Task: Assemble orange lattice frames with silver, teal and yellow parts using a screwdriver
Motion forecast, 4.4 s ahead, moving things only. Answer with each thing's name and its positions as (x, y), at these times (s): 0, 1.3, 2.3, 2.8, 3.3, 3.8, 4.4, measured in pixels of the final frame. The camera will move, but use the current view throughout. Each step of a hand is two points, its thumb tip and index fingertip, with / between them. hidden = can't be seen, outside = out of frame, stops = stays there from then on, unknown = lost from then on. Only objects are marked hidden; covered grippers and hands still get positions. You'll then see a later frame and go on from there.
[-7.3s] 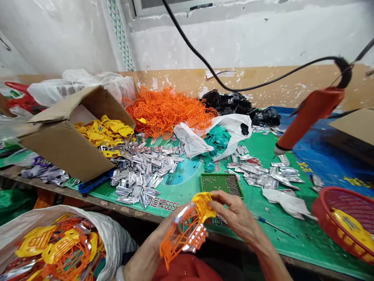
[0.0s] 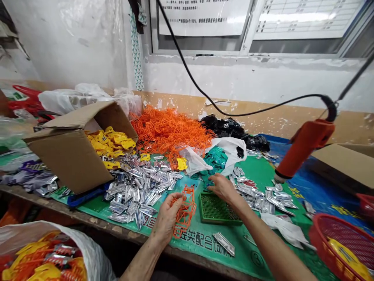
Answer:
orange lattice frame: (185, 207) (187, 214) (188, 231) (193, 221) stops
teal plastic part: (210, 183) (192, 203) (195, 216) (203, 221) (202, 223) stops
left hand: (186, 198)/(182, 197) (186, 203)/(190, 216) (187, 213)/(187, 209) (192, 213)/(186, 203) (197, 215)/(200, 211) stops
right hand: (207, 184)/(208, 180) (197, 202)/(194, 197) (199, 224)/(190, 217) (203, 226)/(203, 209) (202, 229)/(201, 212) stops

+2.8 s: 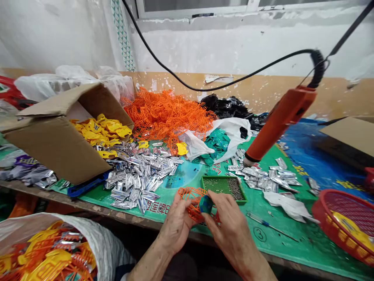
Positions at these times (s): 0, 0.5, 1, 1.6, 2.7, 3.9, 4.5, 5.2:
orange electric screwdriver: (279, 125) (279, 125) (279, 125) (279, 125) (279, 125) (279, 125) (290, 117) (248, 145)
left hand: (194, 198)/(188, 188) (199, 199)/(203, 195) (200, 199)/(202, 193) (200, 200)/(202, 194) (205, 205)/(203, 193) (203, 202)/(199, 191) (202, 203)/(199, 192) (202, 200)/(200, 190)
right hand: (206, 209)/(206, 193) (206, 212)/(204, 197) (206, 213)/(206, 198) (206, 212)/(205, 197) (205, 209)/(219, 186) (277, 172)/(322, 157) (258, 136)/(270, 123) (222, 151)/(231, 146)

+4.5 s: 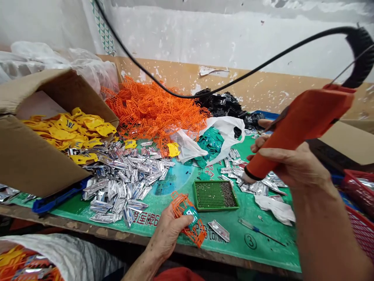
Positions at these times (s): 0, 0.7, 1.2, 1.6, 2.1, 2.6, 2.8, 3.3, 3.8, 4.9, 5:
orange electric screwdriver: (297, 131) (244, 155) (240, 157) (240, 158) (264, 171) (254, 175) (255, 177) (256, 185) (271, 164) (239, 160) (239, 160)
orange lattice frame: (189, 219) (189, 215) (189, 214) (189, 214) (188, 214) (188, 213) (188, 213) (188, 214) (189, 215) (187, 211) (187, 211)
left hand: (194, 217)/(190, 202) (194, 212)/(192, 199) (195, 212)/(192, 197) (193, 210)/(191, 196) (193, 211)/(188, 194) (196, 212)/(191, 200) (196, 213)/(192, 199) (195, 213)/(191, 196) (195, 213)/(192, 199) (193, 209)/(187, 192) (192, 208)/(187, 193)
right hand: (259, 150)/(271, 133) (217, 161)/(227, 154) (215, 162)/(225, 155) (215, 163)/(224, 157) (231, 178)/(241, 158) (215, 185)/(227, 159) (211, 187)/(226, 161) (203, 195)/(211, 176) (227, 169)/(237, 164) (214, 165)/(218, 166) (214, 165)/(217, 165)

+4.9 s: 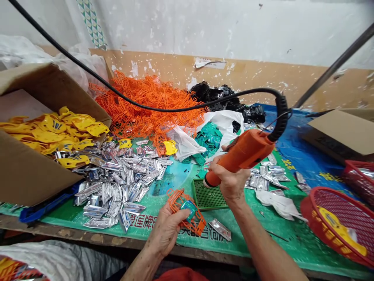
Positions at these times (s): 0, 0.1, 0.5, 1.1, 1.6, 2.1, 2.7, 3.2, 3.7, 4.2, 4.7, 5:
orange electric screwdriver: (240, 156) (240, 157) (262, 153) (279, 177) (277, 180) (272, 186) (256, 153) (245, 155) (241, 155) (280, 156) (266, 192) (263, 193)
right hand: (212, 163)/(216, 163) (212, 163)/(216, 163) (224, 159)/(233, 152) (226, 187)/(239, 163) (221, 189)/(234, 160) (214, 194)/(228, 167) (223, 160)/(229, 162) (215, 161)/(223, 159) (213, 162)/(218, 161) (235, 166)/(246, 150) (217, 200)/(230, 178) (211, 200)/(223, 179)

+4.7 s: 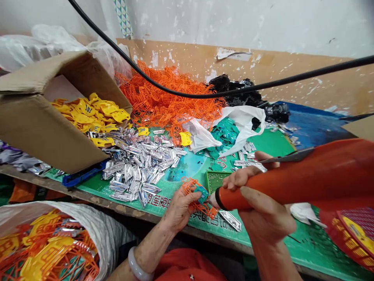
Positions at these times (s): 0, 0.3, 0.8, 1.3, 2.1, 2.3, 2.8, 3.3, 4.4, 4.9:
orange electric screwdriver: (298, 180) (295, 180) (289, 186) (294, 197) outside stops
orange lattice frame: (199, 198) (199, 197) (198, 197) (198, 198) (197, 210) (199, 217) (208, 217) (214, 211) (208, 214) (212, 204)
teal plastic part: (200, 194) (201, 194) (201, 194) (200, 196) (200, 205) (202, 211) (212, 218) (216, 215) (210, 223) (213, 215)
silver plastic part: (231, 220) (231, 220) (231, 220) (231, 220) (231, 220) (231, 220) (230, 216) (238, 214) (230, 221) (234, 216)
left hand: (203, 193)/(199, 184) (203, 193)/(201, 185) (204, 193)/(203, 186) (205, 195)/(204, 187) (196, 205)/(195, 189) (200, 210)/(197, 193) (209, 213)/(201, 194) (212, 223)/(208, 202) (213, 225)/(209, 208) (212, 211)/(209, 193)
right hand: (240, 186)/(256, 166) (234, 185)/(249, 167) (223, 192)/(234, 170) (221, 193)/(232, 178) (258, 213)/(278, 199) (233, 224)/(235, 220) (233, 223)/(230, 220) (236, 219)/(229, 203) (224, 227)/(222, 218) (231, 221)/(231, 217)

